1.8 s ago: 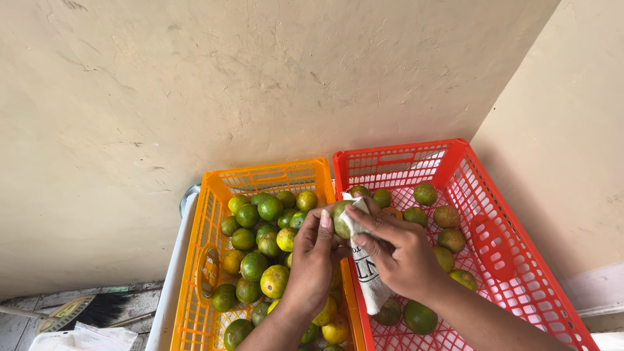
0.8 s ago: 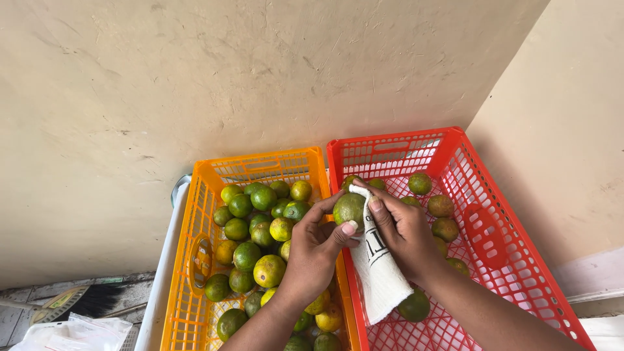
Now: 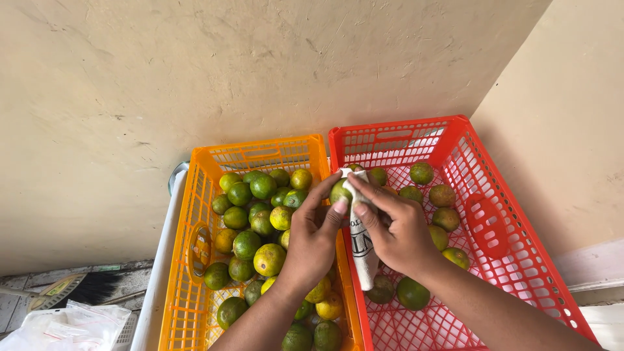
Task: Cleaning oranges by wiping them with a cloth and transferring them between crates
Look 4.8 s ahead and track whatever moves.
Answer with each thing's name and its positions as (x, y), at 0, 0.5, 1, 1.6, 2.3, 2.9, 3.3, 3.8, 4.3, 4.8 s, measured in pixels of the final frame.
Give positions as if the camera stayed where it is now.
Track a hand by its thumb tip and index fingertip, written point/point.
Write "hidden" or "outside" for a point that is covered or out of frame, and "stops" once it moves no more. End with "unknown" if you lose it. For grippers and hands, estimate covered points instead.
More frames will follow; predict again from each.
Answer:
left hand: (344, 199)/(340, 171) (351, 208)/(342, 185) (340, 202)/(342, 175) (352, 210)/(342, 178) (324, 191)/(338, 179) (322, 191)/(340, 199) (334, 195)/(341, 189) (341, 197)/(339, 168) (344, 201)/(334, 173) (334, 193)/(337, 178)
right hand: (360, 205)/(346, 176) (374, 199)/(358, 172) (362, 203)/(346, 174) (369, 198)/(348, 170) (351, 216)/(334, 188) (364, 202)/(352, 172) (367, 196)/(349, 167) (360, 204)/(347, 172) (358, 204)/(349, 169) (357, 211)/(343, 181)

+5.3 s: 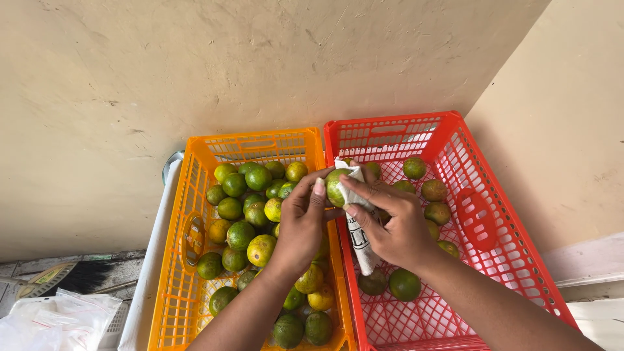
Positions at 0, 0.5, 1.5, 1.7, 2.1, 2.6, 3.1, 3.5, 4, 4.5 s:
white printed cloth: (359, 224) (361, 237) (357, 226) (359, 233) (363, 229) (362, 233) (359, 227) (363, 230) stops
left hand: (320, 184)/(334, 167) (315, 185)/(332, 176) (322, 187)/(336, 179) (341, 197)/(339, 170) (340, 198)/(333, 171) (347, 201)/(339, 182) (323, 189)/(332, 176) (327, 191)/(331, 171) (341, 197)/(337, 176) (325, 189)/(334, 169)

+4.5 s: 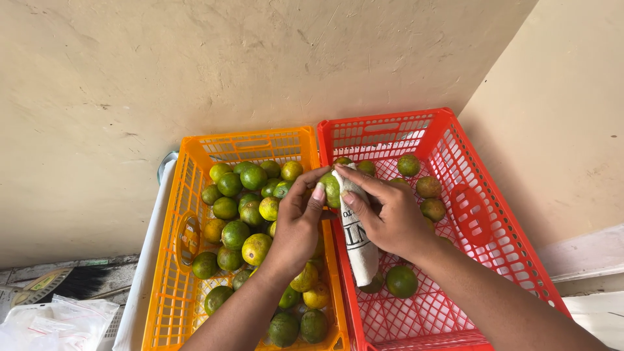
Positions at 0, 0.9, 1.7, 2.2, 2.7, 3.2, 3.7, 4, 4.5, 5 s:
white printed cloth: (358, 232) (412, 140) (399, 183) (400, 183) (395, 202) (362, 213) (357, 212) (347, 209) (355, 220) (353, 225)
green orange: (332, 189) (222, 212) stops
yellow-green orange: hidden (373, 206) (373, 206) (371, 208) (372, 198) (335, 187) (332, 183) (327, 184) (329, 187) (331, 189)
left hand: (320, 188)/(329, 168) (289, 177)/(275, 170) (310, 182)/(307, 176) (309, 182)/(309, 179) (316, 185)/(318, 182) (332, 188)/(331, 169) (329, 189)/(328, 163) (328, 187)/(330, 170) (323, 186)/(329, 185) (341, 200)/(329, 178)
right hand: (351, 196)/(338, 170) (422, 149)/(417, 129) (372, 218)/(369, 195) (370, 213)/(369, 195) (374, 215)/(373, 185) (345, 198)/(341, 174) (354, 178)/(335, 161) (351, 196)/(342, 171) (351, 189)/(341, 168) (353, 184)/(339, 163)

